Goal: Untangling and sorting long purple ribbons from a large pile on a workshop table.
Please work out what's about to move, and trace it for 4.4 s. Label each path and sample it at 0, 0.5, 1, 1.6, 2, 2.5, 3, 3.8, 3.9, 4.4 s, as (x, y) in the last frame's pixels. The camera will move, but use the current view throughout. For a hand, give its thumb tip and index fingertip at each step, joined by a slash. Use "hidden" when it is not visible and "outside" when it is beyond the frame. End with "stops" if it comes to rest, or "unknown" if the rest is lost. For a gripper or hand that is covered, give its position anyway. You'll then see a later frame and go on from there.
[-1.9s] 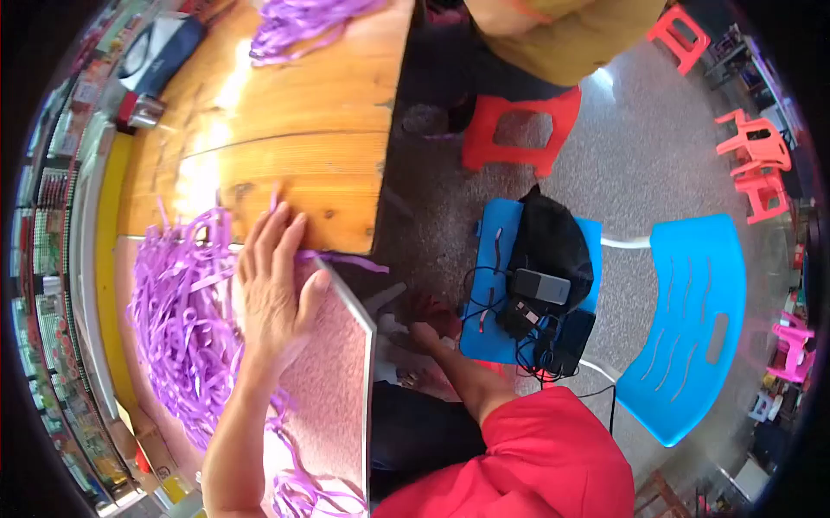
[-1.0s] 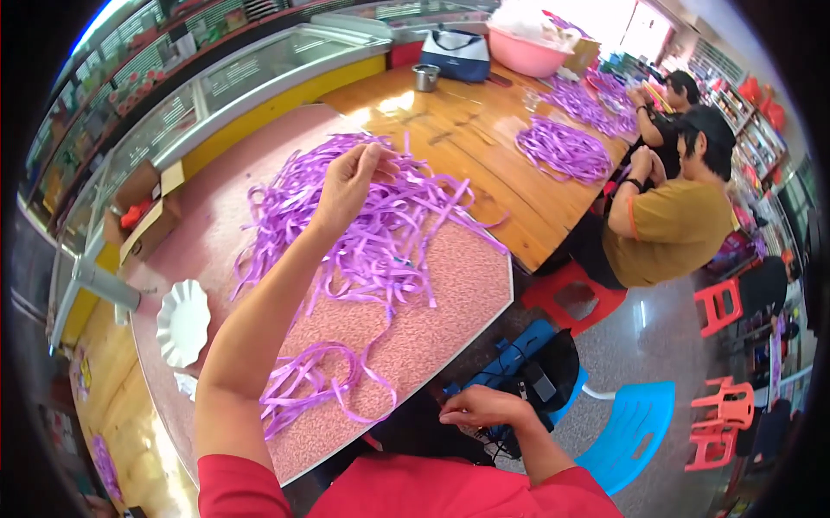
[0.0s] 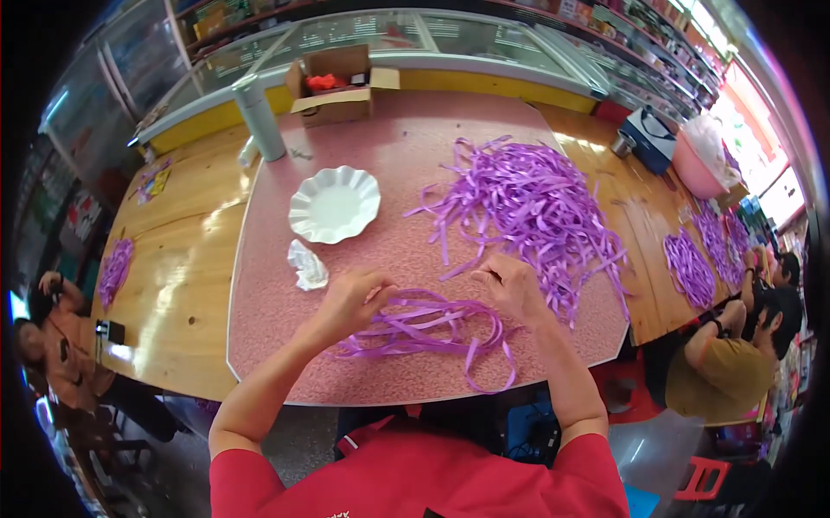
long purple ribbon: hidden hidden (568, 186) (584, 145) (564, 142) (478, 241) (433, 287) (458, 291) (455, 296) (440, 275)
left hand: (394, 293)/(391, 287) (389, 297)/(379, 298) (376, 292)/(374, 284) (372, 292)/(371, 283) (411, 289)/(414, 279) (480, 256)/(485, 245) (431, 280)/(441, 294) (449, 303)/(448, 295) (442, 305)/(442, 304) (387, 285)/(388, 292)
right hand: (476, 275)/(487, 274) (518, 212)/(522, 218) (568, 182)/(569, 182) (594, 115)/(593, 116) (576, 128)/(573, 121) (493, 230)/(472, 220) (458, 271)/(442, 258) (476, 290)/(468, 283) (477, 290)/(473, 282) (500, 266)/(500, 258)

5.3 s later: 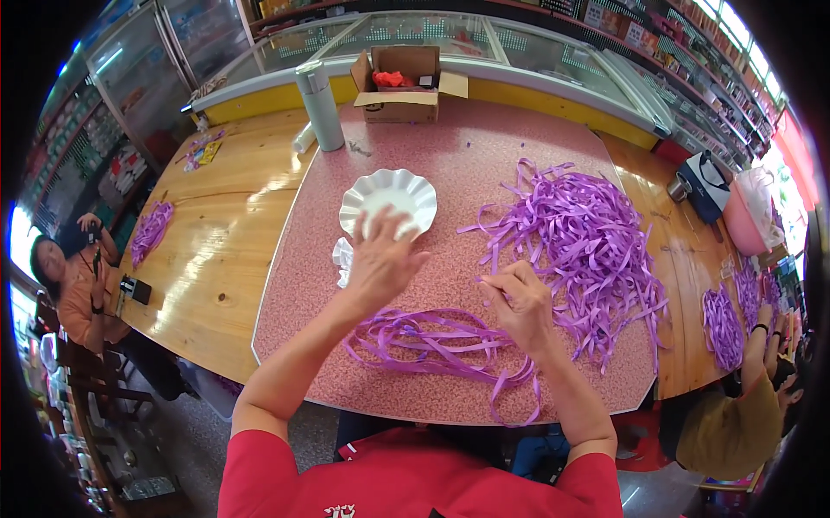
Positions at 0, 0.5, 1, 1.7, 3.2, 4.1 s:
left hand: (428, 255)/(409, 234) (434, 264)/(430, 268) (480, 286)/(472, 293) (475, 289)/(468, 297) (476, 301)/(478, 299) (468, 284)/(471, 285)
right hand: (486, 287)/(487, 279) (490, 285)/(491, 279) (486, 292)/(487, 284) (484, 297)/(484, 288) (485, 290)/(480, 296) (488, 293)/(486, 289)

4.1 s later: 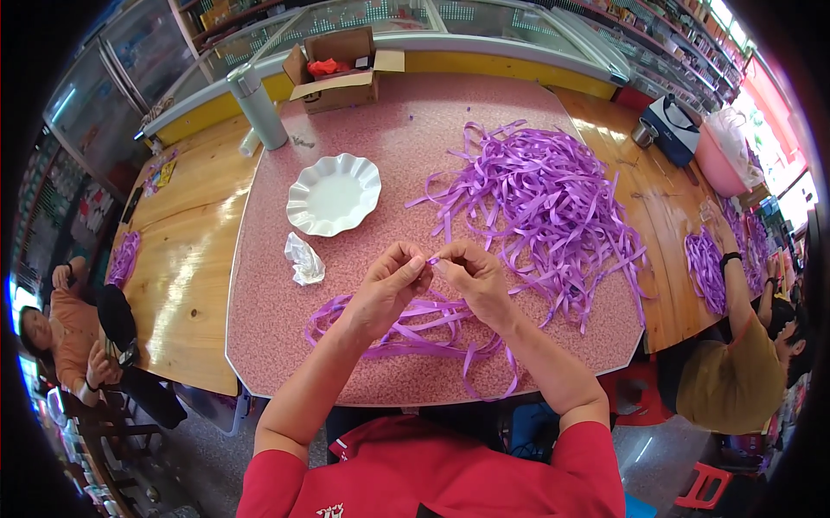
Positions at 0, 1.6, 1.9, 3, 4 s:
left hand: (418, 258)/(422, 259) (430, 260)/(424, 238) (431, 264)/(425, 249) (431, 269)/(426, 264) (430, 266)/(426, 257)

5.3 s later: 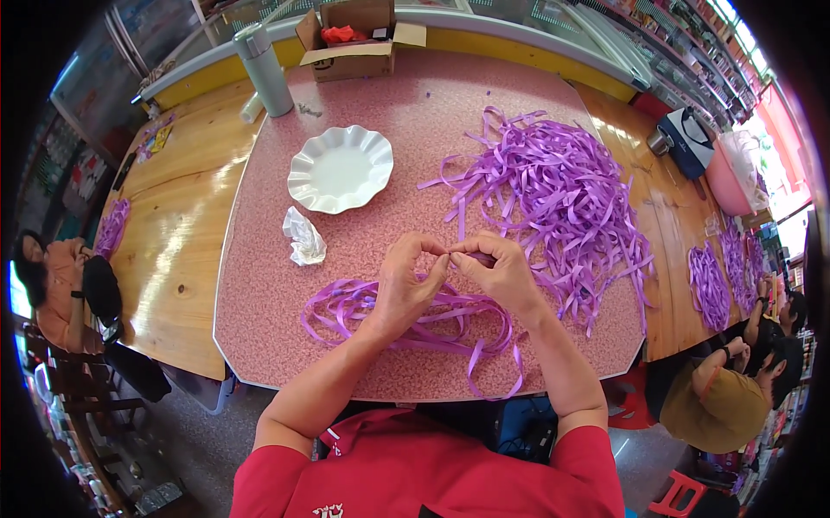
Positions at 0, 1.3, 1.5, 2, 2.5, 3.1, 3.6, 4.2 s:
long purple ribbon: (449, 254) (440, 286) (424, 311) (501, 168) (544, 271) (504, 267) (509, 288) (499, 268)
left hand: (443, 261)/(437, 254) (433, 302)/(425, 298) (412, 323)/(402, 321) (531, 278)/(537, 208) (419, 275)/(423, 274) (439, 314)/(445, 314) (407, 319)/(412, 317) (459, 293)/(464, 292)
right hand: (457, 259)/(453, 251) (448, 291)/(451, 287) (437, 312)/(436, 308) (563, 199)/(550, 191) (720, 248)/(710, 237) (554, 264)/(559, 232) (566, 274)/(562, 281) (563, 231)/(571, 192)

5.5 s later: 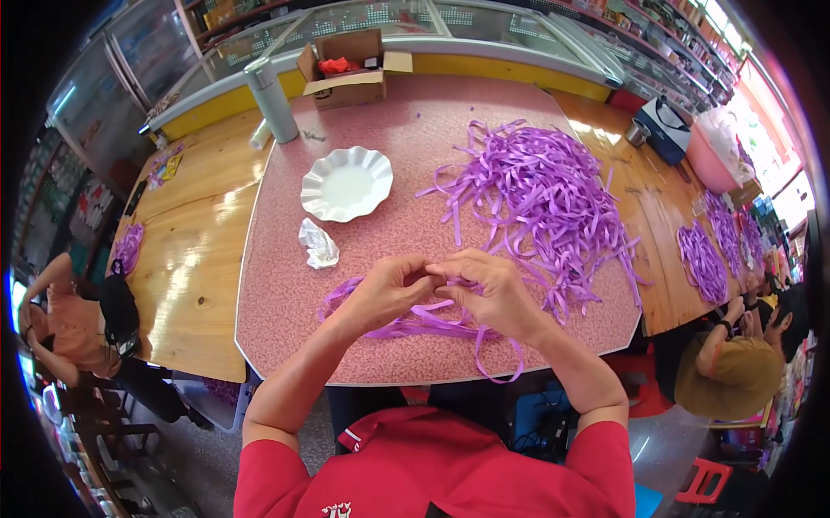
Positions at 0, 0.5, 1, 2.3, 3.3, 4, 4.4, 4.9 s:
long purple ribbon: (437, 276) (432, 259) (444, 243) (449, 275) (449, 282) (439, 271) stops
left hand: (437, 278)/(441, 279) (398, 253)/(395, 255) (380, 225)/(375, 210) (437, 280)/(435, 282) (439, 294)/(439, 288) (429, 267)/(436, 265) (434, 274)/(435, 265) (437, 272)/(437, 270)
right hand: (442, 295)/(432, 266) (446, 263)/(443, 252) (459, 250)/(457, 239) (461, 277)/(461, 271) (449, 278)/(444, 280) (450, 279)/(448, 268) (448, 277)/(445, 266) (450, 271)/(451, 271)

